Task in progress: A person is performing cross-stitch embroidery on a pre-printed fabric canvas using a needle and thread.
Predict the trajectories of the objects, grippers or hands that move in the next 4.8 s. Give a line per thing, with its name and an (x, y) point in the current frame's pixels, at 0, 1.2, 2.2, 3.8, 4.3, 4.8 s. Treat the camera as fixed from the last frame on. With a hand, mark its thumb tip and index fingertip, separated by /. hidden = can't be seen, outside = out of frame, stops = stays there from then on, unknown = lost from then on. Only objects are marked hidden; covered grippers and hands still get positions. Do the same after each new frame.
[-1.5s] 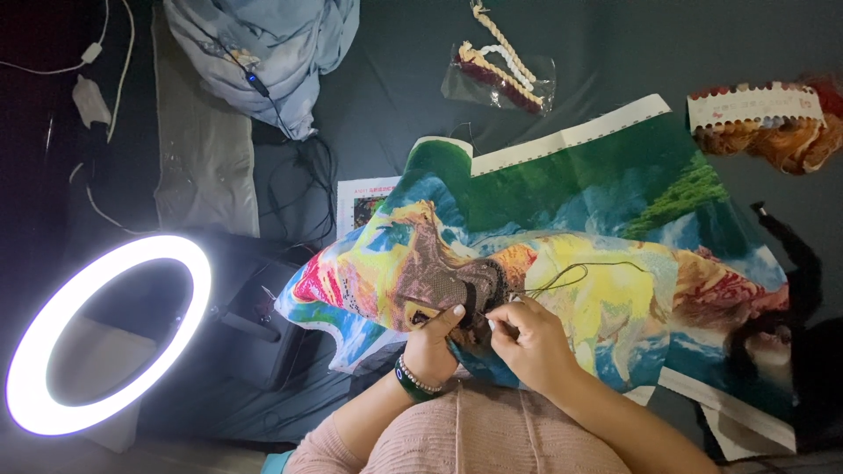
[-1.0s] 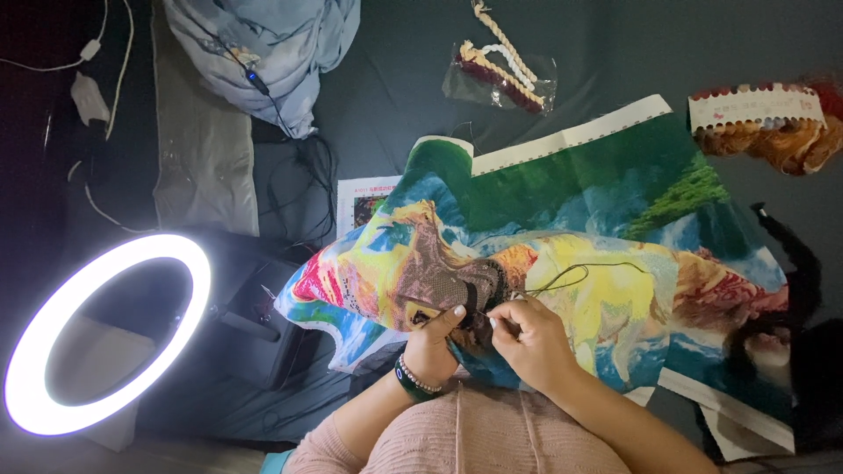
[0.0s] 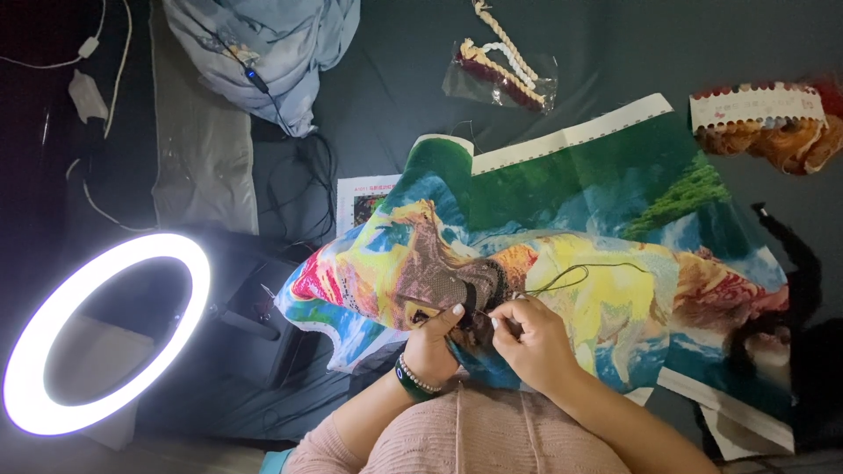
printed cross-stitch canvas: (547, 263) (545, 261) (543, 262) (525, 277) (525, 268) (525, 268)
needle with dark thread: (489, 312) (484, 311) (480, 307) hidden (630, 260) (635, 259)
left hand: (462, 305)/(469, 290) (465, 292)/(474, 283) (475, 303)/(477, 297) (455, 361)/(461, 314) (411, 369)/(412, 343) (408, 371)/(406, 339)
right hand: (497, 324)/(493, 319) (493, 313)/(486, 308) (488, 313)/(483, 307) outside/(816, 117) (640, 267)/(639, 261) (654, 263)/(657, 265)

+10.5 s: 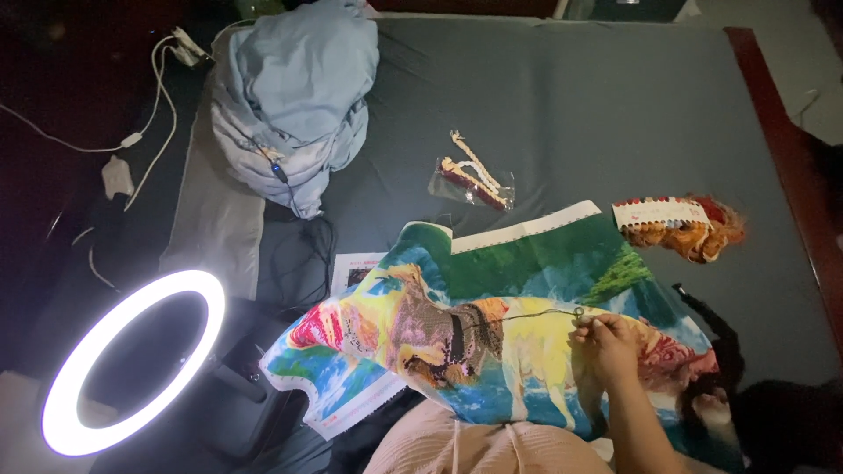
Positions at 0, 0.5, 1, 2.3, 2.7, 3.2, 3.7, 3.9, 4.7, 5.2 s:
needle with dark thread: (582, 316) (583, 319) (581, 318) (477, 327) (486, 345) (478, 345) stops
right hand: (592, 319)/(595, 317) (595, 322)/(599, 319) (594, 324)/(595, 322) (480, 369)/(480, 369) (494, 360)/(488, 350) (485, 355)/(478, 346) (489, 359)/(480, 347) (489, 360)/(480, 349) (489, 360)/(480, 351) (484, 346)/(475, 342)

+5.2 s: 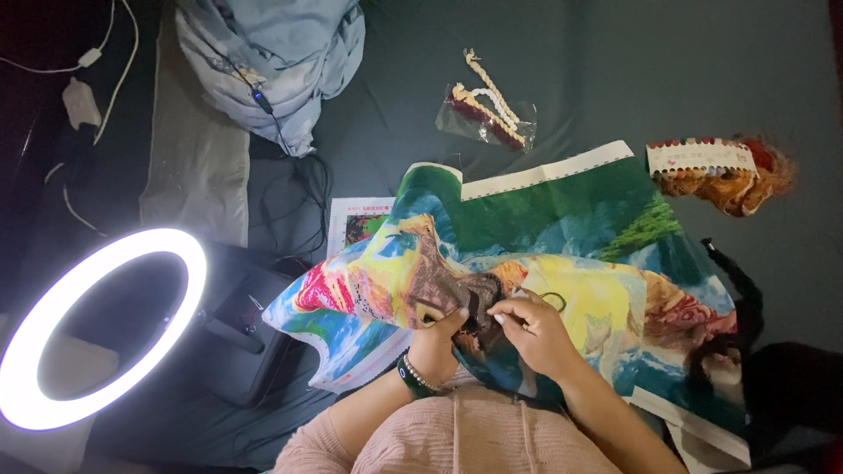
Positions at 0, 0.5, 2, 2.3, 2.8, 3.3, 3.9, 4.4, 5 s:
needle with dark thread: (487, 311) (486, 309) (597, 331) (513, 297) (480, 309) stops
left hand: (468, 320)/(457, 299) (475, 314)/(468, 317) (444, 335)/(461, 310) (449, 333)/(458, 314) (446, 331)/(461, 310) (454, 330)/(461, 307) (464, 317)/(463, 300) (463, 312)/(440, 303) (467, 304)/(445, 301)
right hand: (499, 315)/(489, 310) (497, 314)/(489, 311) (739, 248)/(767, 244) (520, 301)/(513, 296) (487, 319)/(478, 311) (489, 326)/(483, 313) (489, 327)/(481, 315) (490, 314)/(481, 311) (486, 315)/(483, 304)

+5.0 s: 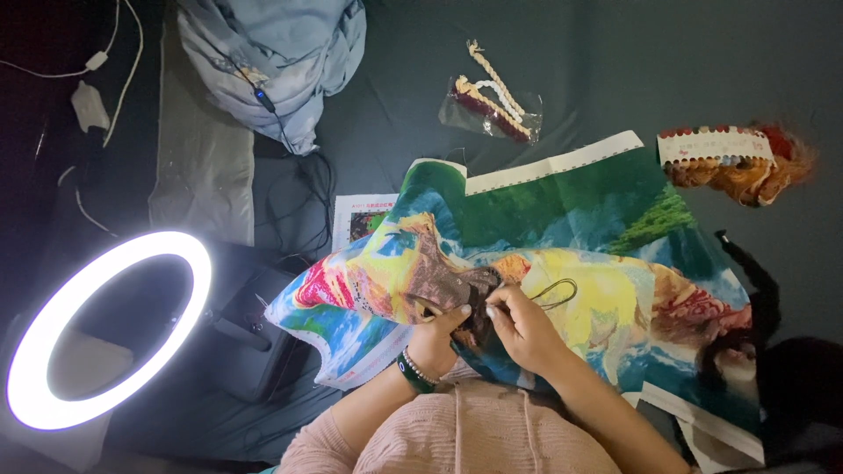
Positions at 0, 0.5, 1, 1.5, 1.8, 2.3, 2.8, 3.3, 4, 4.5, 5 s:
needle with dark thread: (486, 304) (532, 294) (507, 297) (489, 300) (483, 306) (485, 307) (481, 307) (481, 310) (462, 287) (603, 328) (497, 294)
left hand: (473, 301)/(451, 298) (462, 331)/(465, 312) (459, 331)/(467, 313) (461, 320)/(446, 301) (453, 314)/(439, 298) (470, 301)/(442, 297) (465, 303)/(452, 285) (477, 313)/(469, 299) (457, 336)/(463, 307) (443, 338)/(465, 312) (455, 315)/(451, 313)
right hand: (492, 312)/(488, 301) (567, 299)/(545, 296) unknown

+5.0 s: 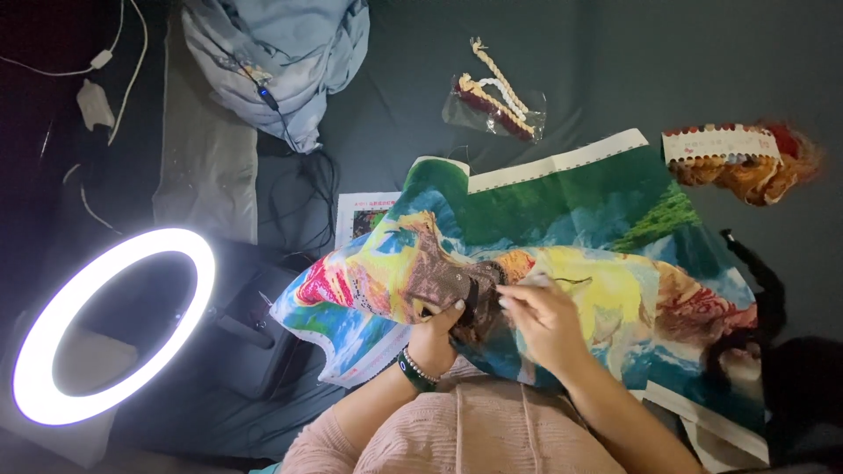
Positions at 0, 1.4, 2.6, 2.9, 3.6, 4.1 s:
needle with dark thread: (499, 291) (482, 305) stops
left hand: (458, 312)/(453, 310) (461, 303)/(446, 294) (469, 295)/(451, 290) (473, 293)/(455, 290) (469, 293)/(456, 288) (466, 296)/(454, 295)
right hand: (513, 302)/(503, 288) (491, 316)/(482, 309) stops

